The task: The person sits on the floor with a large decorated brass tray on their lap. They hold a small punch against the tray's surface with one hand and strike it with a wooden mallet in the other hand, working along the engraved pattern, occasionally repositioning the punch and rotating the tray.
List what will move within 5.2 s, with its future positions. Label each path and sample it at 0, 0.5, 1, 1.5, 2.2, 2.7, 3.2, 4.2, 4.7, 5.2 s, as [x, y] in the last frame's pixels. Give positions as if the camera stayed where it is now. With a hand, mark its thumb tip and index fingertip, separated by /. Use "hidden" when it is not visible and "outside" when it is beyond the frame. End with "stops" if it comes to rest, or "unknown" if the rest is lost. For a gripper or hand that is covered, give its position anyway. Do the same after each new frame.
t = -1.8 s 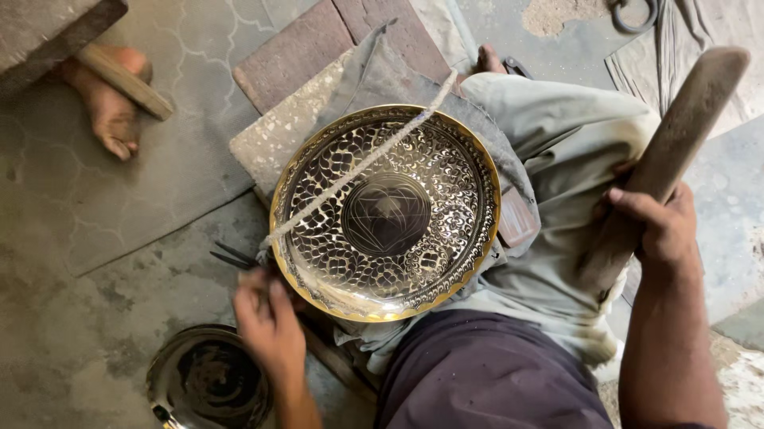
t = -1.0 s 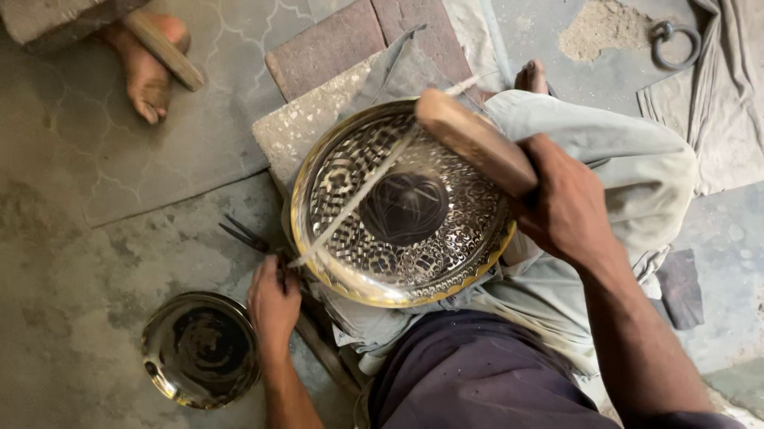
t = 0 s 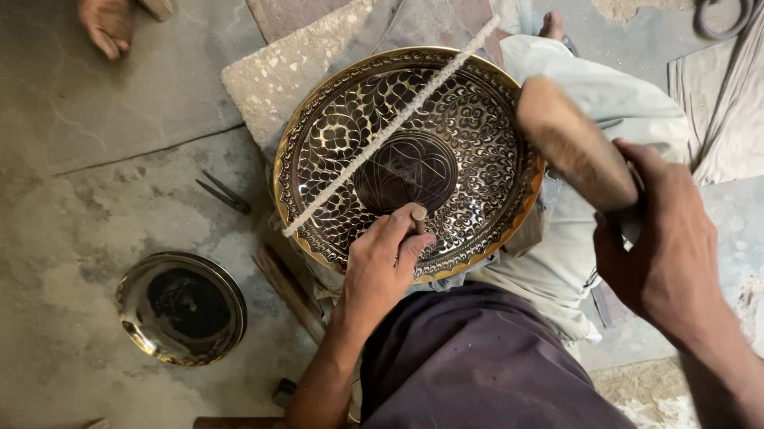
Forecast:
flat wooden mallet stick: [587, 153] [520, 171] [487, 172] [512, 159] [508, 177] [514, 183] [527, 187] [543, 135] [532, 134] [630, 61]
small engraving punch: [419, 220] [409, 214] [399, 215] [403, 210] [406, 206] [410, 205] [415, 190] [400, 181] [418, 183] [424, 176]
left hand: [429, 234]/[422, 213] [419, 227]/[410, 205] [411, 228]/[403, 207] [411, 222]/[403, 207] [417, 216]/[411, 190] [422, 212]/[416, 180] [430, 206]/[427, 174] [428, 192]/[410, 180] [439, 191]/[428, 167] [435, 189]/[425, 157]
right hand: [600, 211]/[625, 141] [594, 205]/[562, 148] [565, 194]/[538, 172] [578, 194]/[529, 152] [606, 214]/[574, 148] [601, 193]/[570, 144] [612, 202]/[592, 156] [651, 155]/[623, 96] [660, 138]/[598, 60] [637, 145]/[622, 73]

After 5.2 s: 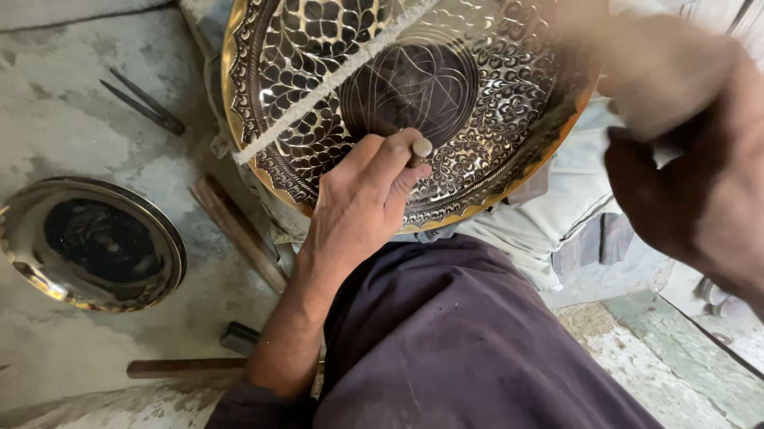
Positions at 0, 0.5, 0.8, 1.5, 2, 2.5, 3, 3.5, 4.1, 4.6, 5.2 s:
flat wooden mallet stick: [639, 60] [633, 68] [558, 90] [546, 132] [584, 107] [452, 159] [417, 161] [388, 192] [379, 180] [419, 154] [432, 149]
small engraving punch: [419, 153] [422, 148] [423, 146] [419, 155] [334, 194] hidden hidden hidden hidden hidden hidden
left hand: [429, 166]/[422, 134] [426, 162]/[423, 125] [428, 163]/[428, 124] [431, 164]/[427, 123] [381, 189]/[360, 180] [391, 191]/[371, 193] [390, 194]/[377, 187] [382, 198]/[374, 201] [372, 196]/[352, 178] [380, 192]/[353, 170] [375, 195]/[360, 180]
right hand: [624, 142]/[630, 72] [625, 122]/[621, 72] [625, 128]/[612, 61] [649, 142]/[624, 87] [706, 147]/[670, 57] [583, 133]/[479, 58] [518, 133]/[421, 70] [533, 138]/[454, 80] [526, 141]/[429, 78] [520, 130]/[453, 75] [560, 122]/[467, 65]

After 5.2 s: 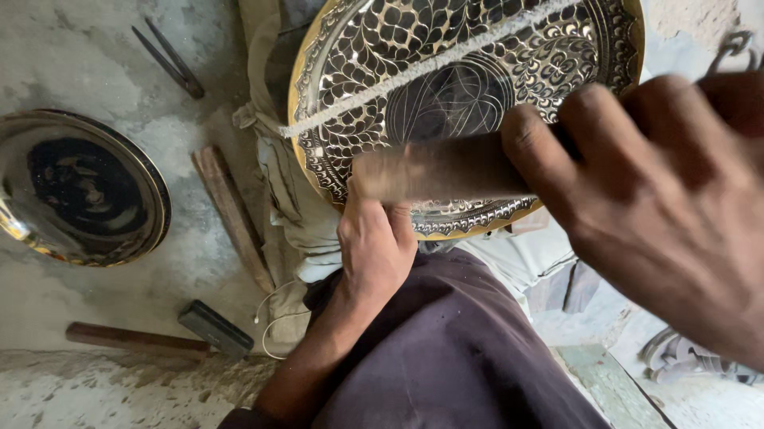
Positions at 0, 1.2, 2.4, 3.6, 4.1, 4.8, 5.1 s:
large engraved brass tray: [458, 102] [458, 102] [458, 102] [458, 102] [458, 102] [466, 109] [444, 119]
flat wooden mallet stick: [477, 166] [452, 211] [474, 202] [485, 186] [385, 148] [689, 179] [588, 225]
left hand: [400, 198]/[391, 181] [411, 220]/[403, 214] [419, 215]/[407, 201] [417, 206]/[407, 184] [418, 198]/[402, 197] [335, 190]/[320, 171] [317, 196]/[304, 187]
right hand: [582, 168]/[527, 108] [543, 187]/[500, 149] [553, 192]/[515, 137] [572, 195]/[531, 130] [536, 170]/[500, 87] [719, 163]/[762, 146] [583, 207]/[622, 202]

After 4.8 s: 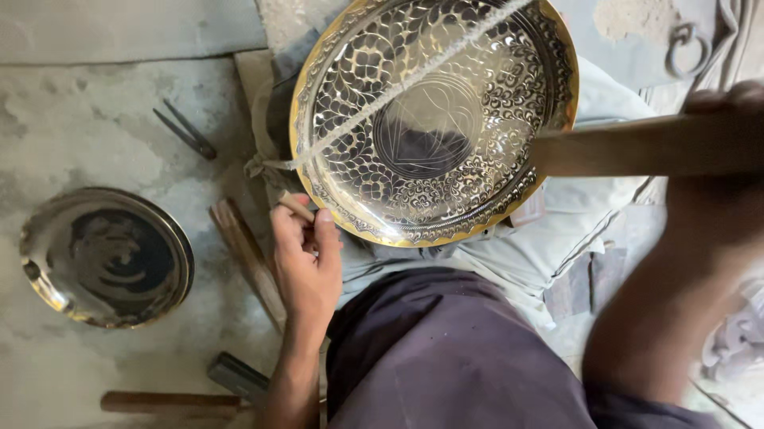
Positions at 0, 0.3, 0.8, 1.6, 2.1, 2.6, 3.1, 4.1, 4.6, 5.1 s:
large engraved brass tray: [432, 119] [415, 133] [386, 151] [391, 132] [398, 131] stops
flat wooden mallet stick: [651, 147] [569, 207] [512, 229] [503, 214] [561, 238] [604, 240] [554, 206] [519, 233] [543, 238] [563, 237]
small engraving punch: [301, 210] [288, 213] [267, 224] [271, 211] [243, 237] [440, 194] [461, 198] [453, 207] [464, 213] [470, 215]
left hand: [327, 213]/[312, 198] [312, 222]/[299, 216] [292, 234]/[282, 230] [294, 219]/[285, 214] [270, 238]/[249, 223] [440, 220]/[448, 184] [440, 218]/[455, 192] [435, 221]/[455, 202] [436, 227]/[455, 207] [441, 229]/[467, 206]
right hand: [673, 127]/[706, 104] [559, 190]/[596, 180] [520, 201]/[535, 187] [541, 223]/[563, 202] [534, 241]/[540, 213] [557, 274]/[585, 254] [558, 246]/[584, 208] [556, 271]/[570, 242] [546, 275]/[556, 239] [555, 293]/[558, 250]

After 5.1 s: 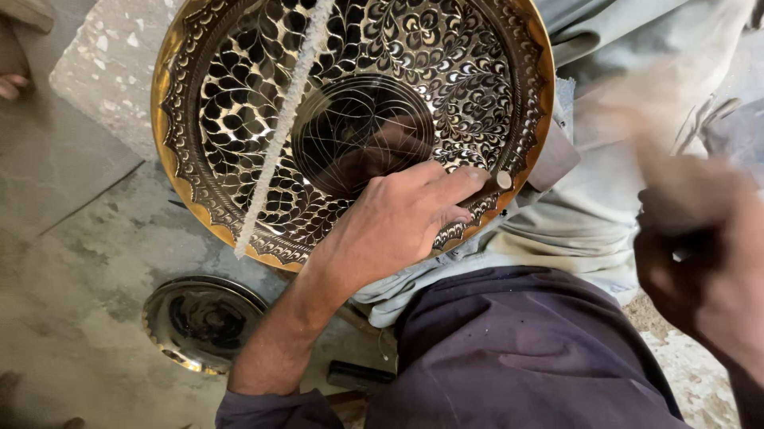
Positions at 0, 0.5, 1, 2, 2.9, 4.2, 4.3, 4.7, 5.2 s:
flat wooden mallet stick: [651, 149] [620, 196] [611, 210] [751, 129] [747, 145] [657, 201] [634, 211] [689, 144] [667, 121]
small engraving punch: [493, 185] [505, 196] [510, 207] [519, 189] [530, 191] [549, 210] [543, 213] [490, 192] [487, 191]
left hand: [464, 214]/[483, 176] [462, 214]/[495, 190] [473, 227]/[504, 201] [488, 217]/[510, 178] [497, 221]/[523, 179] [494, 226]/[534, 204] [490, 225]/[536, 203] [486, 219]/[492, 180] [479, 219]/[490, 181]
right hand: [663, 229]/[647, 173] [636, 220]/[668, 183] [636, 243]/[661, 227] [669, 200]/[688, 155] [649, 204]/[687, 148] [659, 244]/[690, 200] [666, 247]/[687, 201] [692, 188]/[728, 142] [677, 183]/[690, 121]

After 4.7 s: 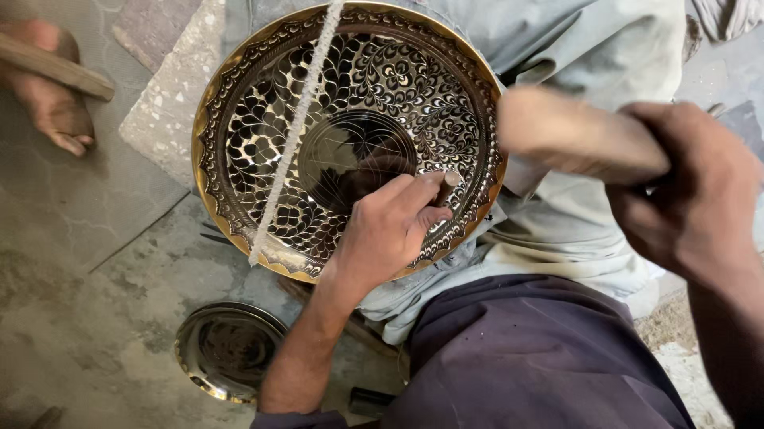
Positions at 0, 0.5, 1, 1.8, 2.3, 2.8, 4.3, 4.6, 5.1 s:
flat wooden mallet stick: [591, 137] [576, 122] [642, 101] [550, 187] [552, 178] [597, 105] [508, 166] [523, 136] [413, 168]
small engraving punch: [446, 187] [444, 187] [444, 191] [433, 198] [442, 198] [399, 204] [350, 209] [361, 205] [357, 216]
left hand: [448, 209]/[446, 177] [441, 209]/[444, 178] [435, 214]/[440, 182] [426, 218]/[441, 193] [431, 225]/[433, 196] [416, 219]/[402, 194] [379, 216]/[360, 205] [387, 214]/[366, 200] [386, 217]/[367, 213]
right hand: [602, 171]/[615, 133] [595, 169]/[591, 120] [583, 174]/[590, 127] [594, 216]/[593, 161] [596, 199]/[579, 154] [582, 166]/[598, 103] [596, 166]/[564, 125] [587, 147]/[573, 111] [517, 153]/[457, 114]

